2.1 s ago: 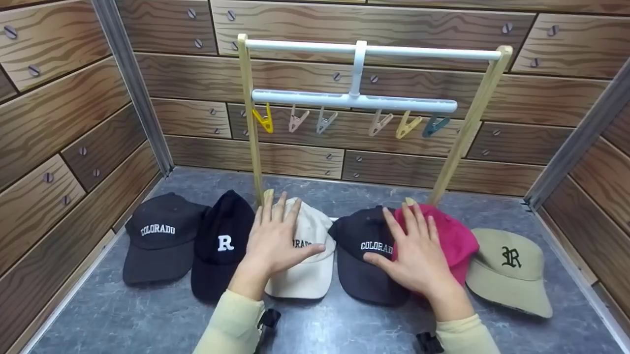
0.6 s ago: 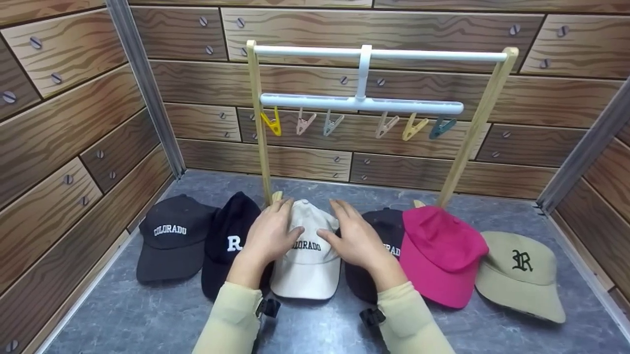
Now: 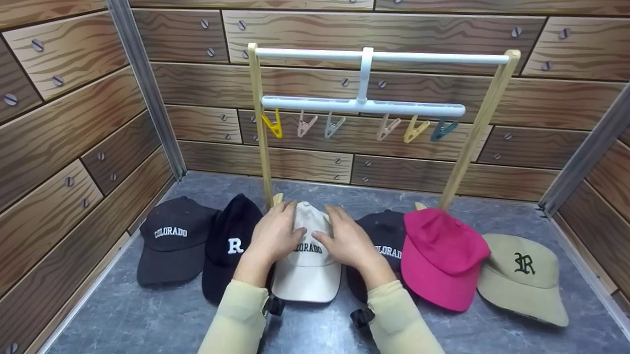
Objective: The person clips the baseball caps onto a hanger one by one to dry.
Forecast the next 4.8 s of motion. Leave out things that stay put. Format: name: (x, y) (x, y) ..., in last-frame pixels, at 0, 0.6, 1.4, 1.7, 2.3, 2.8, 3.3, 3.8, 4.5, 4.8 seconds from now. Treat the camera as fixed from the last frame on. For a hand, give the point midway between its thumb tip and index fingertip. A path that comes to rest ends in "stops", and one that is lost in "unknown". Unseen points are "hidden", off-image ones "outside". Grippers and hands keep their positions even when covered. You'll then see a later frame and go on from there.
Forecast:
white COLORADO baseball cap: (307, 253) (307, 252) (306, 252) (306, 252) (306, 253) (306, 252) (308, 249) (313, 247) (316, 254) (320, 256)
right hand: (329, 222) (327, 219) (326, 223) (325, 224) (326, 226) (327, 224) (329, 218) (331, 216) (338, 214) (342, 216)

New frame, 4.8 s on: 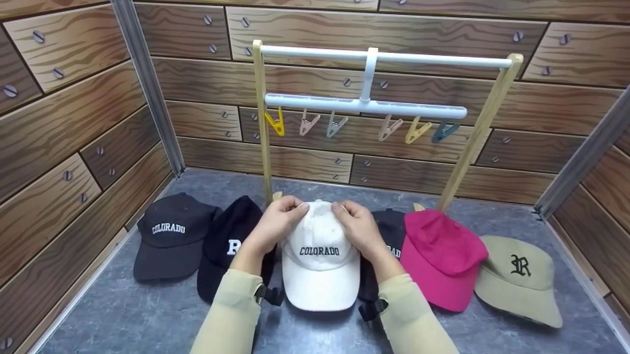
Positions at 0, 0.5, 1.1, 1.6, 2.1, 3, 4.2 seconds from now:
white COLORADO baseball cap: (320, 255) (327, 256) (339, 256) (346, 249) (350, 240) (366, 229) (388, 215)
left hand: (318, 214) (326, 214) (334, 212) (345, 207) (349, 198) (366, 188) (391, 173)
right hand: (342, 215) (352, 215) (361, 213) (369, 207) (374, 199) (390, 190) (414, 177)

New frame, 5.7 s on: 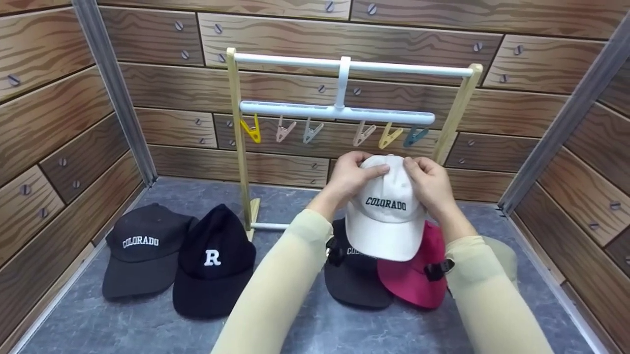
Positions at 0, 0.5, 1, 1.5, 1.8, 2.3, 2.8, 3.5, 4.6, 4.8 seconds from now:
right hand: (410, 170) (412, 167) (412, 167) (414, 158) (417, 146) (418, 138) (420, 134) (414, 138) (404, 148) (401, 148)

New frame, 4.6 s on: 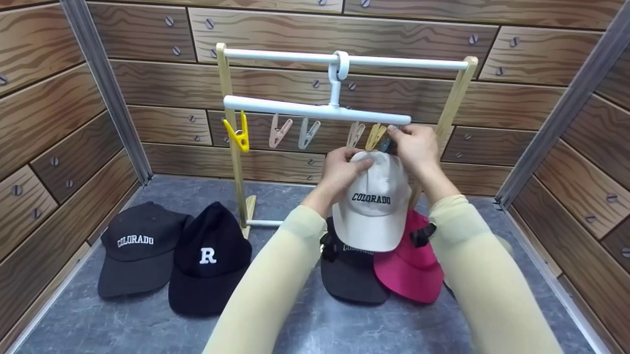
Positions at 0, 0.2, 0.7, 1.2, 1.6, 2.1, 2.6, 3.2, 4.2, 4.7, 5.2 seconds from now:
white COLORADO baseball cap: (371, 201) (366, 201) (373, 198) (369, 197) (363, 197) (365, 196) (361, 197) (364, 202) (367, 205) (366, 204) (357, 206)
white hanger with colored clips: (332, 112) (332, 113) (331, 112) (326, 113) (324, 113) (321, 111) (316, 109) (311, 105) stops
left hand: (377, 163) (376, 163) (378, 164) (377, 162) (377, 163) (372, 163) (364, 163) (358, 168) (344, 191) (343, 210) (342, 223)
right hand: (400, 143) (397, 144) (394, 144) (392, 142) (391, 141) (389, 141) (387, 144) (390, 149) (396, 175) (394, 196) (390, 214)

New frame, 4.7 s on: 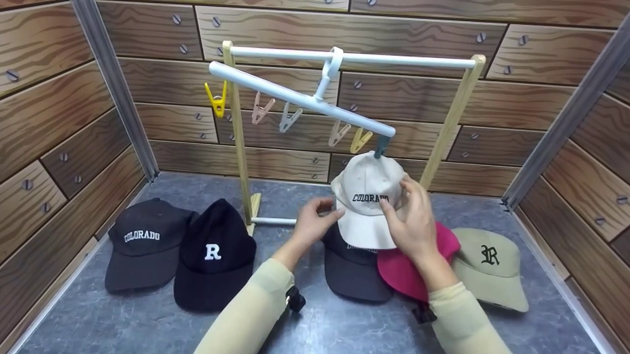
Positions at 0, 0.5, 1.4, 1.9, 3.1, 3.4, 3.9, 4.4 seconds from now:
dark gray COLORADO baseball cap: (354, 262) (354, 262) (354, 262) (349, 264) (343, 264) (339, 263) (335, 264) (328, 268)
left hand: (347, 209) (345, 222) (345, 229) (343, 234) (334, 237) (329, 237) (325, 236) (317, 242)
right hand: (399, 195) (394, 213) (375, 233) (371, 242) (378, 240) (382, 236) (385, 231) (386, 225)

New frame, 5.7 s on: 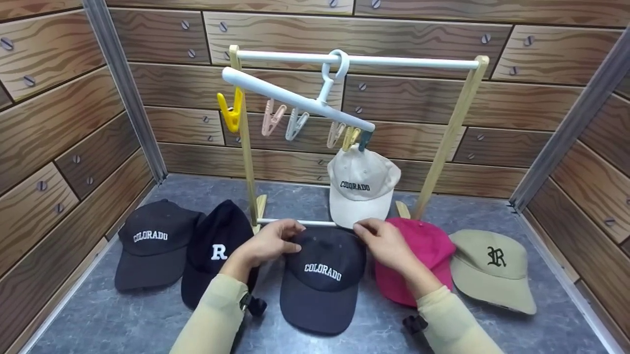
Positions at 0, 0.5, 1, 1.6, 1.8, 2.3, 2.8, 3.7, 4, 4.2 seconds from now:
dark gray COLORADO baseball cap: (322, 278) (322, 279) (322, 288) (321, 288) (320, 285) (325, 272) (326, 263) (331, 241) (332, 235) (333, 231)
left hand: (313, 244) (325, 237) (328, 244) (328, 242) (328, 239) (333, 228) (332, 220) (334, 202) (335, 195) (335, 192)
right hand: (362, 231) (352, 239) (348, 243) (346, 246) (346, 246) (350, 232) (350, 223) (354, 203) (356, 196) (356, 194)

